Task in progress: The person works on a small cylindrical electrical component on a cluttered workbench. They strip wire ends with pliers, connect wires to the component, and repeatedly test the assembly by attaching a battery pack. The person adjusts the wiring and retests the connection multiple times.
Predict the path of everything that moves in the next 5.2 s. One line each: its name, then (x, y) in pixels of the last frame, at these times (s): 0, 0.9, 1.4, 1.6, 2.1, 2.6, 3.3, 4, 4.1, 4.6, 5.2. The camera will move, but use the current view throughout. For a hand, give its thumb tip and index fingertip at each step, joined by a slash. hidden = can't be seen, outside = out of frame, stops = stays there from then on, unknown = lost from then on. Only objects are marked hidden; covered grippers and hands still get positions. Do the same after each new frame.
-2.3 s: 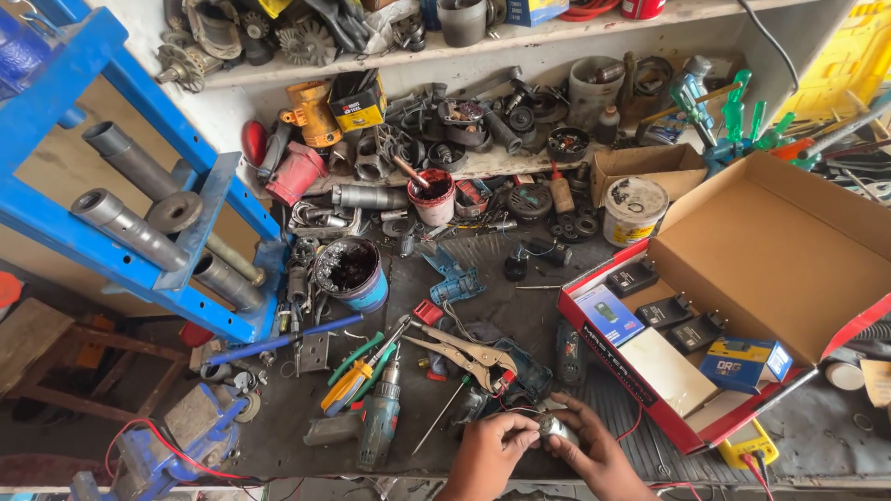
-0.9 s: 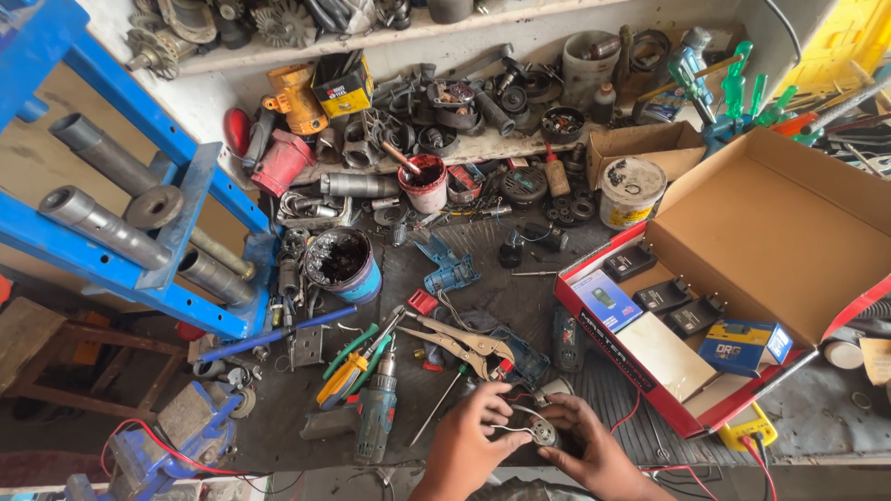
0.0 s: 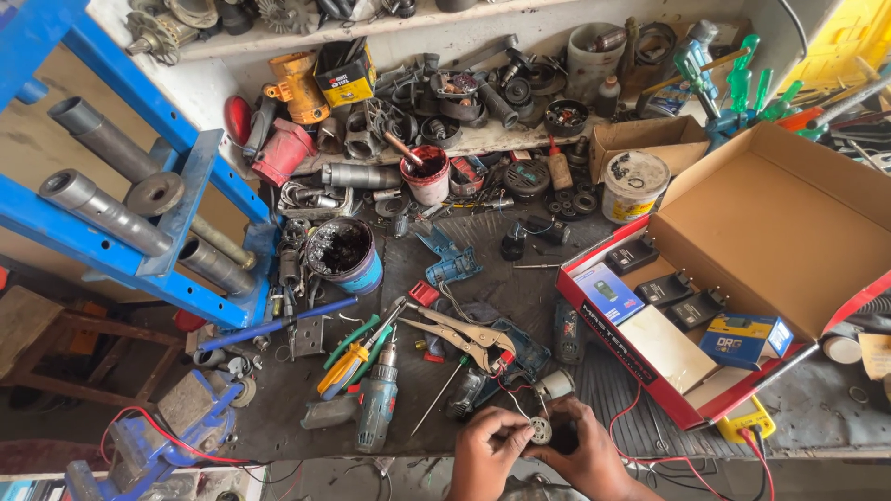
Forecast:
small silver cylindrical motor with white wire leads: (540, 430) (544, 439) (518, 424) (514, 425) (529, 427) (534, 431) (533, 439) (537, 440) (537, 440) (517, 444) (520, 451)
left hand: (529, 428)/(525, 423) (523, 438)/(525, 439) (502, 425)/(500, 420) (505, 420)/(500, 415) (512, 416)/(515, 414) (520, 424)/(523, 422) (522, 433)/(523, 431) (533, 463)/(519, 430) (540, 475)/(522, 429) (521, 466)/(505, 398) (528, 472)/(514, 401)
right hand: (526, 453)/(555, 402) (537, 460)/(549, 428) (520, 438)/(515, 409) (523, 435)/(527, 394) (532, 438)/(547, 399) (531, 446)/(550, 399) (530, 455)/(547, 406) (534, 454)/(562, 431) (535, 453)/(569, 440) (552, 427)/(547, 428) (558, 431)/(554, 426)

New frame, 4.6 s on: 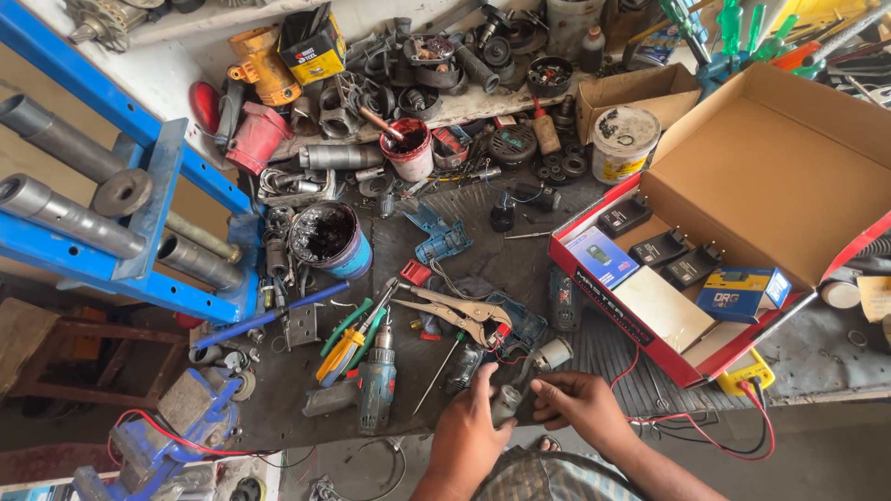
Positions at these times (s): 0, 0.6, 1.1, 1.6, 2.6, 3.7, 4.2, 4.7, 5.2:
small silver cylindrical motor with white wire leads: (505, 404) (509, 408) (521, 419) (523, 391) (507, 376) hidden hidden (500, 367) (500, 367)
left hand: (511, 423)/(491, 362) (519, 428)/(499, 364) (527, 377)/(516, 361) (524, 404)/(501, 369) (514, 397)/(492, 338) (515, 351)/(509, 336) (528, 337)/(514, 334) (528, 317)/(516, 315) (530, 323)/(520, 328)
right hand: (539, 385)/(536, 386) (545, 388)/(543, 383) (536, 382)/(534, 380) (556, 366)/(552, 367) (538, 379)/(540, 370) (536, 379)/(534, 359) (534, 381)/(534, 365) stops

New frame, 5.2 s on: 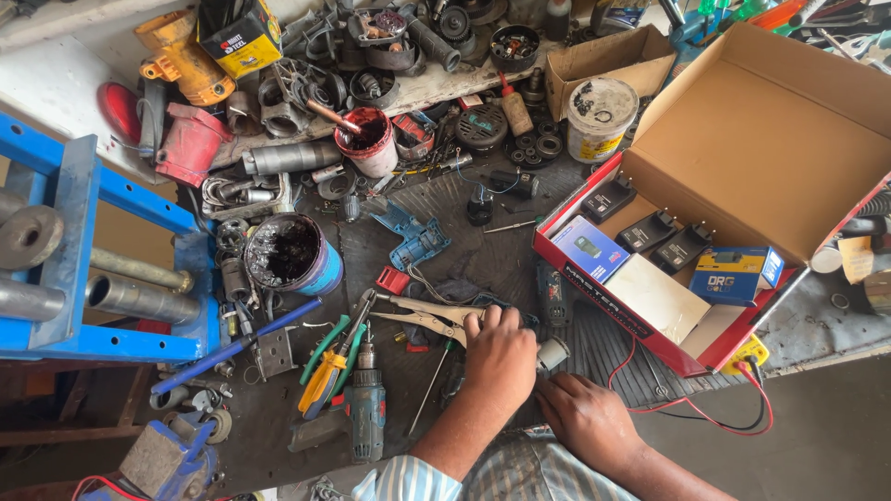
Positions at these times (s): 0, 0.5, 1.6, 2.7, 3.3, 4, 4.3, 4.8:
left hand: (536, 345)/(525, 350) (517, 355)/(512, 356) (502, 370)/(499, 354) (507, 368)/(507, 357) (497, 373)/(495, 364) (498, 383)/(497, 363) (494, 387)/(495, 360) (499, 391)/(508, 326)
right hand: (544, 408)/(543, 390) (544, 407)/(541, 389) (542, 404)/(535, 379) (505, 428)/(516, 381) (515, 427)/(508, 382) (516, 435)/(504, 387) stops

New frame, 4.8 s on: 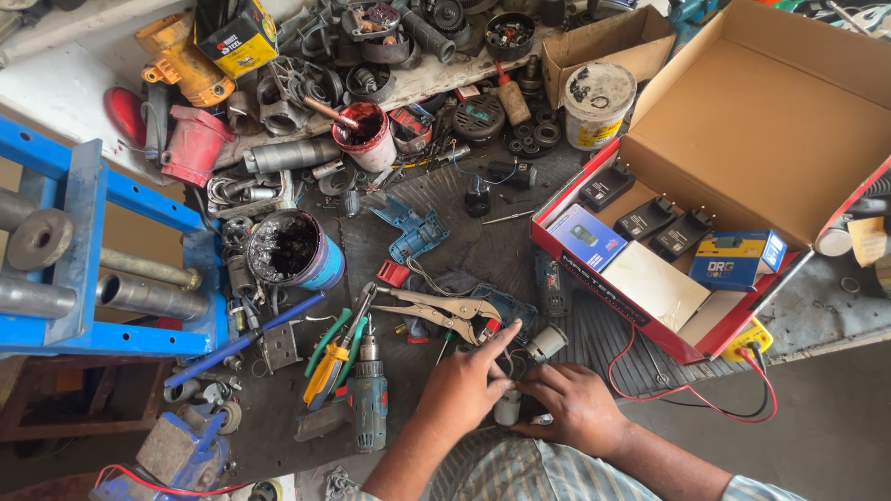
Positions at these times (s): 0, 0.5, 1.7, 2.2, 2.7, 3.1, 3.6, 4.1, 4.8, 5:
left hand: (508, 387)/(517, 321) (514, 427)/(494, 342) (525, 398)/(505, 325) (557, 355)/(553, 338) (532, 355)/(530, 349) (520, 361)/(525, 351) stops
right hand: (521, 430)/(519, 386) (518, 423)/(523, 394) (554, 386)/(552, 382) stops

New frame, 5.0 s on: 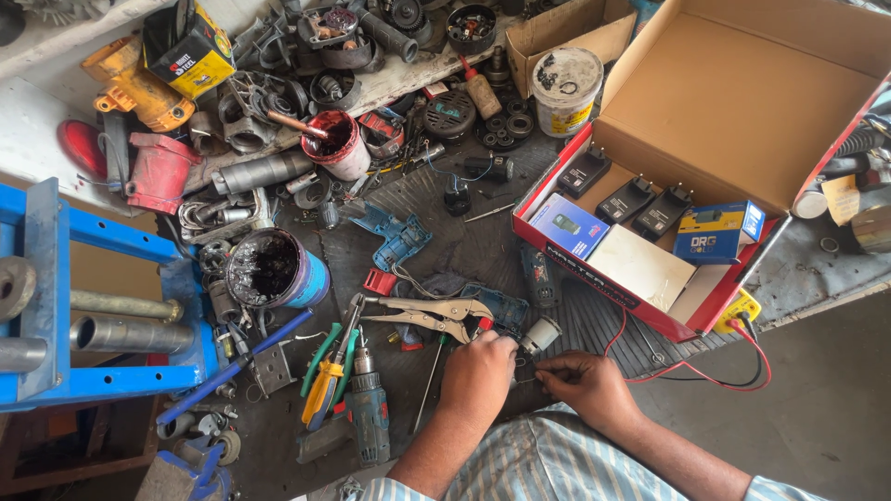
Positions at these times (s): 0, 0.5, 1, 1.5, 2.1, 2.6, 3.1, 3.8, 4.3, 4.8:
left hand: (513, 353)/(510, 348) (514, 352)/(510, 347) (515, 353)/(512, 348) (514, 351)/(511, 348) (514, 349)/(510, 344) (514, 350)/(511, 343) (505, 349)/(502, 324) (494, 378)/(489, 373) (489, 391)/(481, 364) (512, 422)/(510, 380)
right hand: (544, 379)/(540, 370) (543, 380)/(541, 371) (544, 377)/(540, 369) (545, 378)/(540, 371) (544, 377)/(541, 370) (543, 378)/(540, 370) (543, 378)/(540, 370) (535, 384)/(530, 369) (531, 400)/(531, 382) (535, 425)/(532, 405)

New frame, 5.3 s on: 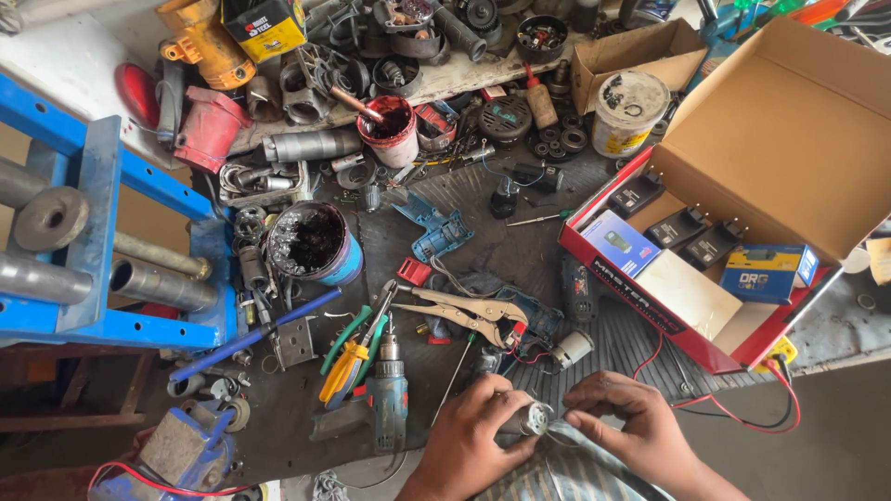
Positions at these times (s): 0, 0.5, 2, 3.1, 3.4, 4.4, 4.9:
small silver cylindrical motor with white wire leads: (529, 419) (494, 453) (576, 437) (569, 440) (573, 444) (572, 435) (562, 428)
left hand: (534, 443)/(527, 402) (497, 478)/(497, 435) (574, 448)/(566, 436) (584, 453)/(568, 422) (587, 458)/(573, 424) (576, 444)/(573, 427) (577, 442)/(557, 411)
right hand: (572, 423)/(570, 407) (531, 457)/(526, 442) (603, 442)/(595, 429) (601, 440)/(589, 422) (610, 447)/(592, 426) (598, 447)/(585, 429) (598, 435)/(579, 407)

